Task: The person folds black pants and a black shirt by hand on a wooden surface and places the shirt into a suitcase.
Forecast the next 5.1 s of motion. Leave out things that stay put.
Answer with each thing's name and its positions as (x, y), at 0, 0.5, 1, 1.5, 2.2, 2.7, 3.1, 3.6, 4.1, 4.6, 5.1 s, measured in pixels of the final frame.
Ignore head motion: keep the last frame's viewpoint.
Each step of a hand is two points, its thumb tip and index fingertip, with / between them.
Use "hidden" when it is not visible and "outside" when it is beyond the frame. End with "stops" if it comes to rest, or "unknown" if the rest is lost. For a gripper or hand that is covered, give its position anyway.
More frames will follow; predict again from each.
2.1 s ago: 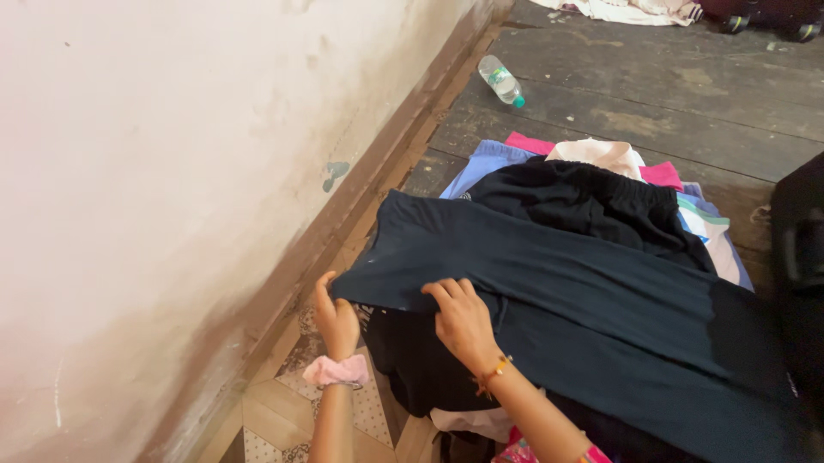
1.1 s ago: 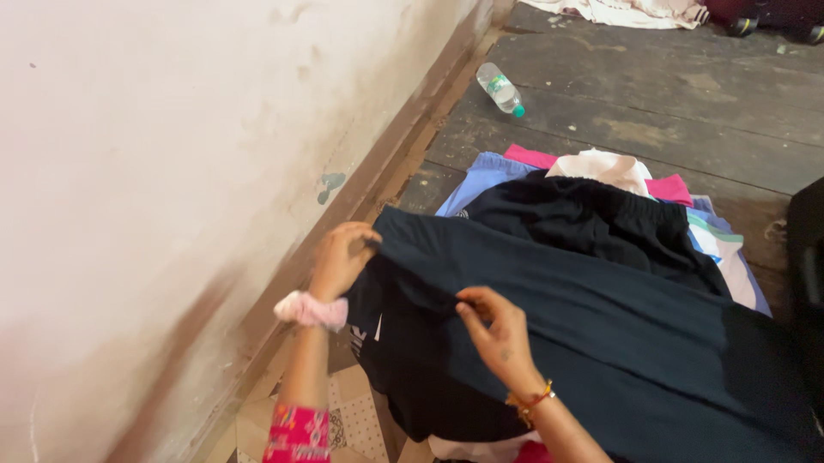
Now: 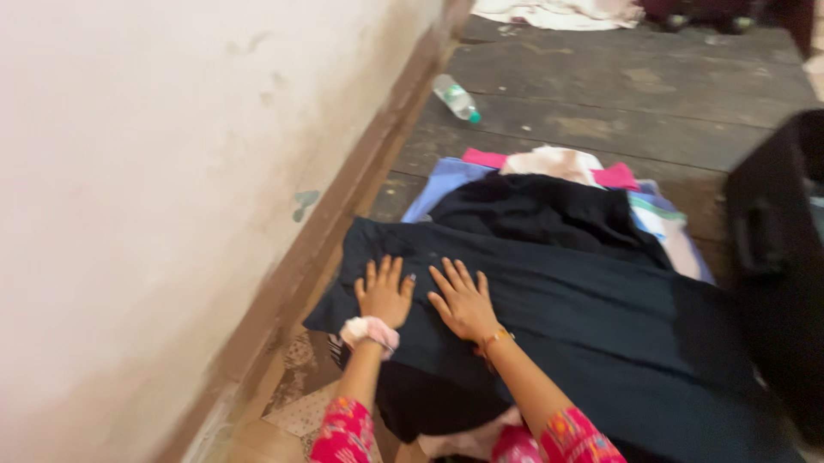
black shirt: (547, 328) (540, 340) (540, 340) (540, 340) (532, 346) (537, 353) (510, 335) (508, 332) (489, 322) (482, 320) (469, 315)
left hand: (411, 275)/(397, 254) (458, 325)/(445, 298) (500, 298)/(485, 271) (505, 313)/(491, 283) (620, 461)/(628, 452) (746, 442)/(750, 426) (727, 349)/(724, 328) (631, 322)/(695, 314) (593, 327)/(651, 308) (580, 330)/(626, 317) (563, 351)/(604, 337)
right hand: (434, 297)/(437, 266) (628, 346)/(668, 325) (684, 343)/(714, 316) (696, 357)/(718, 327) outside outside (781, 427)/(756, 408) (755, 369)/(761, 355) (684, 340)/(686, 308) (621, 357)/(635, 319) (645, 311)/(670, 299)

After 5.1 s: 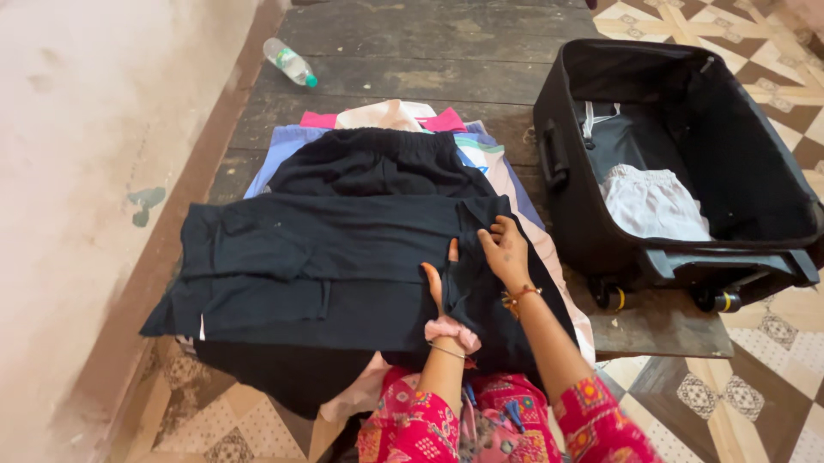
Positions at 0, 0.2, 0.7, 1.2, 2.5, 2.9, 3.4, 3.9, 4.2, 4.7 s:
left hand: (424, 283)/(457, 263) (425, 284)/(458, 265) (430, 267)/(461, 245) (456, 257)/(448, 243) (507, 236)/(476, 209) (498, 261)/(486, 228) (467, 324)/(460, 297) (458, 342)/(460, 325) (464, 356)/(461, 338) (460, 316)/(437, 303)
right hand: (481, 230)/(499, 216) (459, 234)/(475, 225) (501, 283)/(504, 275) (498, 323)/(501, 306) (492, 329)/(498, 320) (493, 325)/(498, 319) (494, 326)/(497, 319) (488, 359)/(493, 341) (497, 362)/(501, 357) (477, 237)/(451, 222)

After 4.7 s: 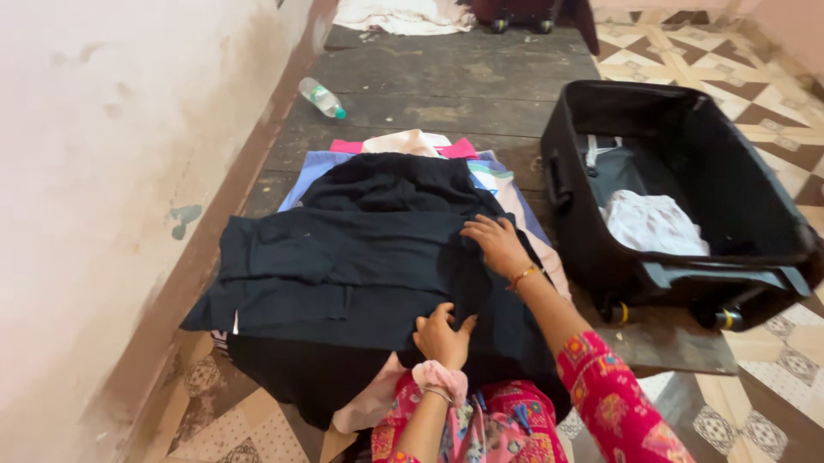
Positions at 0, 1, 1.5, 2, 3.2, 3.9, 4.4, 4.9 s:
black shirt: (360, 283) (359, 278) (367, 283) (361, 281) (355, 284) (349, 288) stops
left hand: (473, 319)/(452, 307) (417, 300)/(408, 293) (426, 290)/(415, 297) (402, 287)/(391, 280) (392, 235)/(374, 233) (381, 233)/(372, 225) (389, 222)/(387, 214) (390, 229)/(391, 218)
right hand: (491, 247)/(467, 232) (434, 222)/(423, 218) (439, 239)/(424, 234) (422, 238)/(408, 228) (480, 276)/(481, 271) (473, 283)/(474, 276) stops

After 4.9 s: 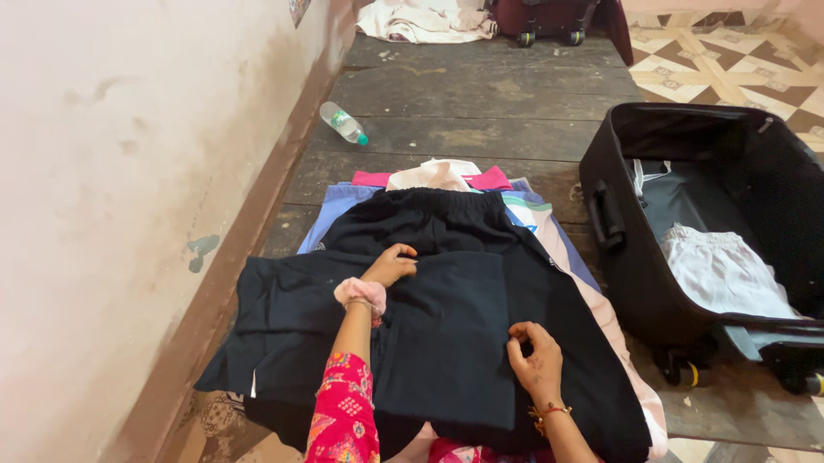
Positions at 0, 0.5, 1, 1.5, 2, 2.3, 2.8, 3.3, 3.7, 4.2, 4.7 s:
black shirt: (367, 334) (363, 332) (369, 336) (379, 341) (373, 330) (376, 341) (393, 331) (441, 337) stops
left hand: (415, 269)/(416, 255) (415, 262)/(406, 244) (440, 330)/(421, 302) (427, 350)/(403, 323) (433, 339)/(405, 316) (517, 419)/(494, 372) (515, 373)/(511, 357) (596, 396)/(586, 376) (588, 399)/(577, 378) (493, 374)/(464, 367) (498, 369)/(468, 350)
right hand: (514, 339)/(513, 331) (511, 338)/(511, 330) (517, 339)/(518, 333) (499, 311)/(507, 337) (503, 281)/(522, 303) (494, 280)/(504, 288) (505, 254)/(520, 264) (575, 266)/(585, 258) (571, 276)/(577, 263) (475, 285)/(504, 280) (533, 286)/(534, 277)

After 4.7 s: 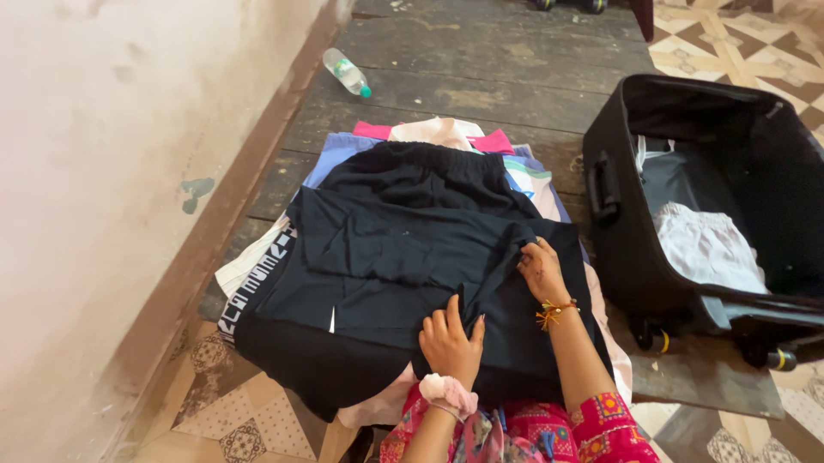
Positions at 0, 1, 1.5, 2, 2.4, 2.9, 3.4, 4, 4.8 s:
black shirt: (425, 280) (424, 276) (423, 277) (425, 279) (422, 274) (425, 280) (427, 285) (433, 292) (427, 300)
left hand: (480, 316)/(454, 295) (483, 322)/(454, 291) (489, 309)/(476, 300) (470, 312)/(456, 297) (455, 313)/(440, 301) (497, 290)/(478, 259) (496, 307)/(481, 279) (472, 276)/(464, 243) (473, 281)/(461, 255)
right hand: (523, 246)/(525, 238) (546, 254)/(547, 229) (526, 228)/(535, 220) (489, 211)/(505, 199) (474, 195)/(483, 182) (532, 286)/(545, 259) (555, 288)/(565, 269) (570, 290)/(575, 313) (563, 297)/(559, 293)

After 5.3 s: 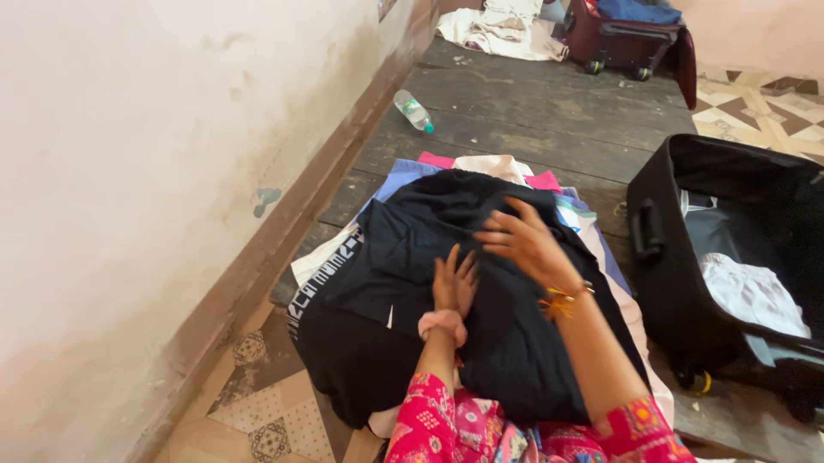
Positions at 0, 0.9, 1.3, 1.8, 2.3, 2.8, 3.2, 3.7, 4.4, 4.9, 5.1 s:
black shirt: (431, 283) (422, 287) (413, 284) (421, 283) (407, 284) (402, 279) (406, 266) stops
left hand: (467, 258)/(473, 248) (439, 367)/(415, 367) (404, 347)/(370, 315) (383, 302)/(373, 312) (347, 303)/(341, 305) (336, 298)/(308, 288) (425, 228)/(419, 207) (403, 239)/(385, 218) (394, 285)/(376, 260) (368, 294)/(352, 269) (371, 285)/(356, 262)
right hand: (502, 217)/(503, 198) (480, 252)/(480, 248) (416, 241)/(393, 228) (412, 224)/(406, 219) (386, 192)/(374, 192) (391, 197)/(378, 187) (428, 247)/(443, 223) (425, 263)/(453, 241) (418, 302)/(441, 274) (417, 319)/(446, 285) (432, 300)/(463, 274)

